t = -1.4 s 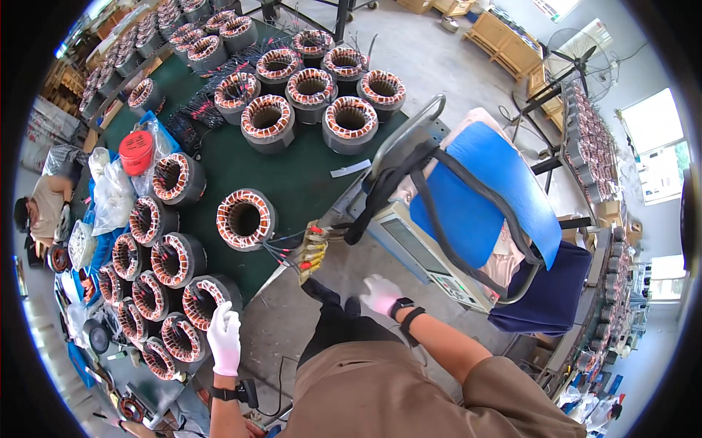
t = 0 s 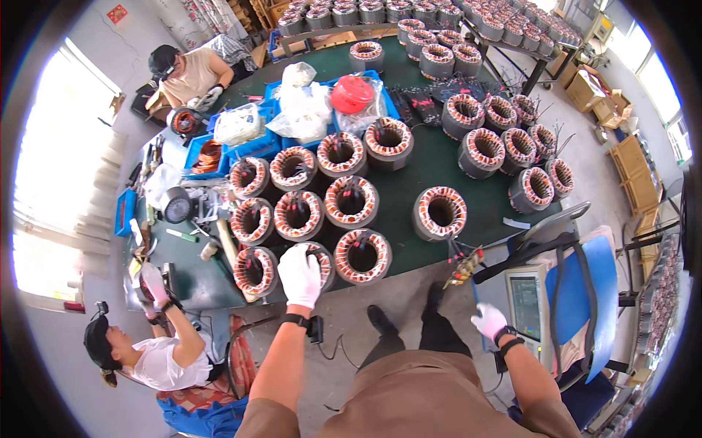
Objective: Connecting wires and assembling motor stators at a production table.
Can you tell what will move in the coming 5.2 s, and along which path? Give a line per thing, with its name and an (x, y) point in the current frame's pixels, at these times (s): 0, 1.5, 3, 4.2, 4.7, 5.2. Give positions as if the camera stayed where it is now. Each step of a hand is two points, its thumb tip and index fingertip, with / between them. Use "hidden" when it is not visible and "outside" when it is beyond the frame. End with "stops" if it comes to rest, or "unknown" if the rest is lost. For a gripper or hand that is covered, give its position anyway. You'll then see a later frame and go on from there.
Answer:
right hand: (472, 317)/(478, 306) (492, 250)/(494, 229) stops

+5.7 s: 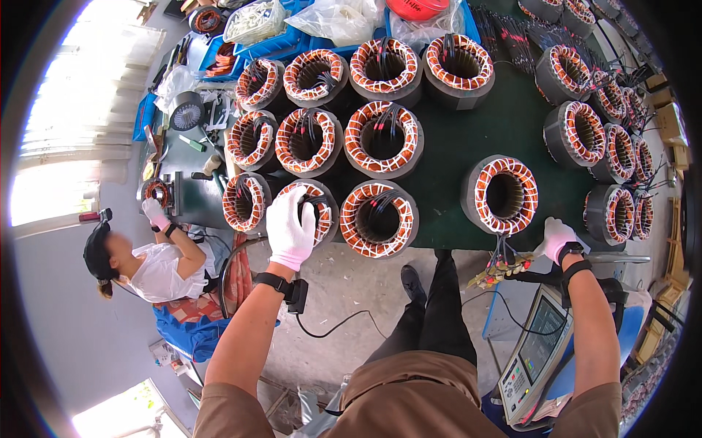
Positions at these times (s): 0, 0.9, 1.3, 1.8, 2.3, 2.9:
left hand: (308, 206)/(303, 190) (307, 206)/(303, 189) (306, 206)/(303, 189) (307, 206)/(303, 189) (307, 207)/(303, 190) (318, 193)/(318, 179)
right hand: (539, 255)/(552, 229) (538, 255)/(551, 229) (539, 255)/(552, 229) (538, 256)/(552, 229) (539, 251)/(550, 228) (546, 238)/(547, 238)

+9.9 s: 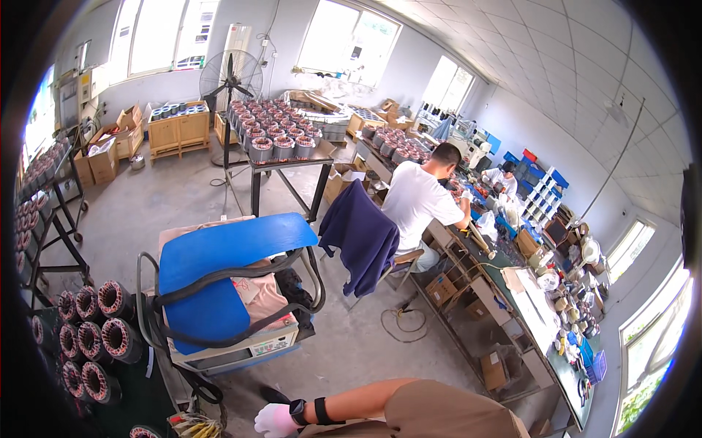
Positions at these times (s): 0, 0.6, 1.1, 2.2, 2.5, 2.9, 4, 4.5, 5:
copper-wound motor stator with lead wires: (145, 434) (145, 434) (145, 434) (145, 434) (145, 434) outside outside outside (147, 408)
yellow test board with alligator clips: (194, 426) (183, 431) hidden outside outside (207, 404) (180, 395) (181, 405) (183, 398)
left hand: outside outside outside/(211, 436) outside outside (179, 432)/(183, 431) outside outside (161, 411)/(150, 410)
right hand: outside/(269, 432) (191, 421)/(185, 406) outside outside outside (220, 402)/(213, 399) (186, 388)/(176, 390) (191, 400)/(185, 398) (194, 396)/(194, 394)

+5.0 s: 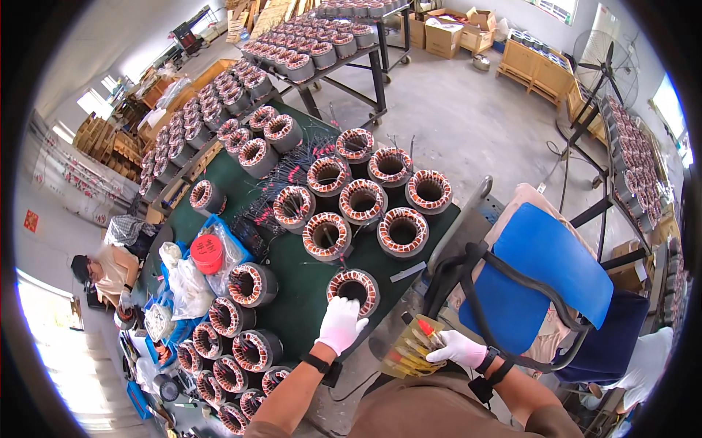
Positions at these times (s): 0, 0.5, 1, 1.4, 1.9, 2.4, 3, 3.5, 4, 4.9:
copper-wound motor stator with lead wires: (353, 293) (361, 288) (363, 269) (347, 263) (372, 257) (374, 258) (367, 261) (363, 268) stops
yellow test board with alligator clips: (415, 348) (407, 354) (407, 365) (387, 340) hidden hidden hidden hidden (373, 368) (387, 359)
copper-wound motor stator with lead wires: (251, 284) (251, 284) (251, 284) (251, 284) (251, 284) (251, 284) (251, 284) (251, 284) (251, 284) (295, 306)
left hand: (368, 316)/(357, 303) (385, 301)/(371, 301) (387, 280)/(374, 284) (376, 271)/(371, 270) (387, 277)/(372, 276) (385, 274)/(371, 271) (384, 274)/(371, 270) (337, 326)/(331, 311) (319, 347)/(309, 335) (311, 325)/(304, 324)
right hand: (426, 358)/(422, 347) (416, 366)/(414, 351) (415, 377)/(412, 356) (397, 367)/(398, 353) (396, 364)/(400, 352) (397, 365)/(403, 354) (392, 369)/(401, 359) (377, 368)/(382, 358) (384, 381)/(378, 359) (396, 369)/(395, 350)

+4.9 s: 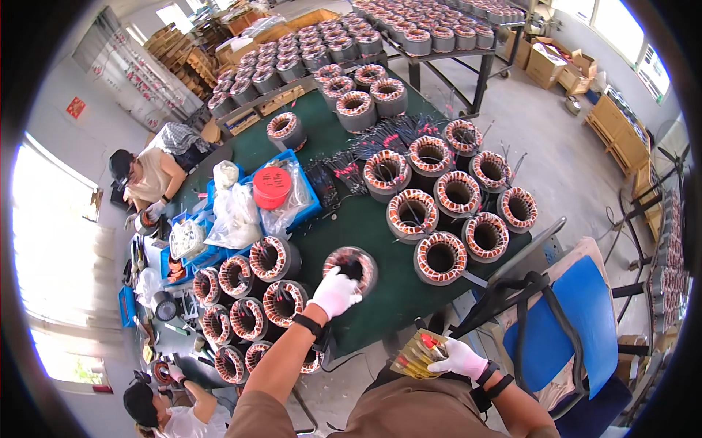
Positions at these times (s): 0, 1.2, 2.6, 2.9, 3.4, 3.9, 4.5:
yellow test board with alligator clips: (420, 355) (400, 359) (419, 368) (410, 368) (406, 365) (407, 364) (409, 358)
copper-wound motor stator with lead wires: (350, 272) (367, 301) stops
left hand: (357, 296)/(348, 292) (365, 321)/(362, 320) (367, 367)/(377, 361) (390, 335)/(386, 337) (395, 342)/(386, 342) (393, 340)/(385, 341) (366, 330)/(371, 324)
right hand: (427, 367)/(430, 348) (406, 371)/(408, 344) (437, 365)/(436, 350) (424, 362)/(425, 347) (423, 356)/(423, 345) (425, 356)/(423, 345) (432, 350)/(439, 326)

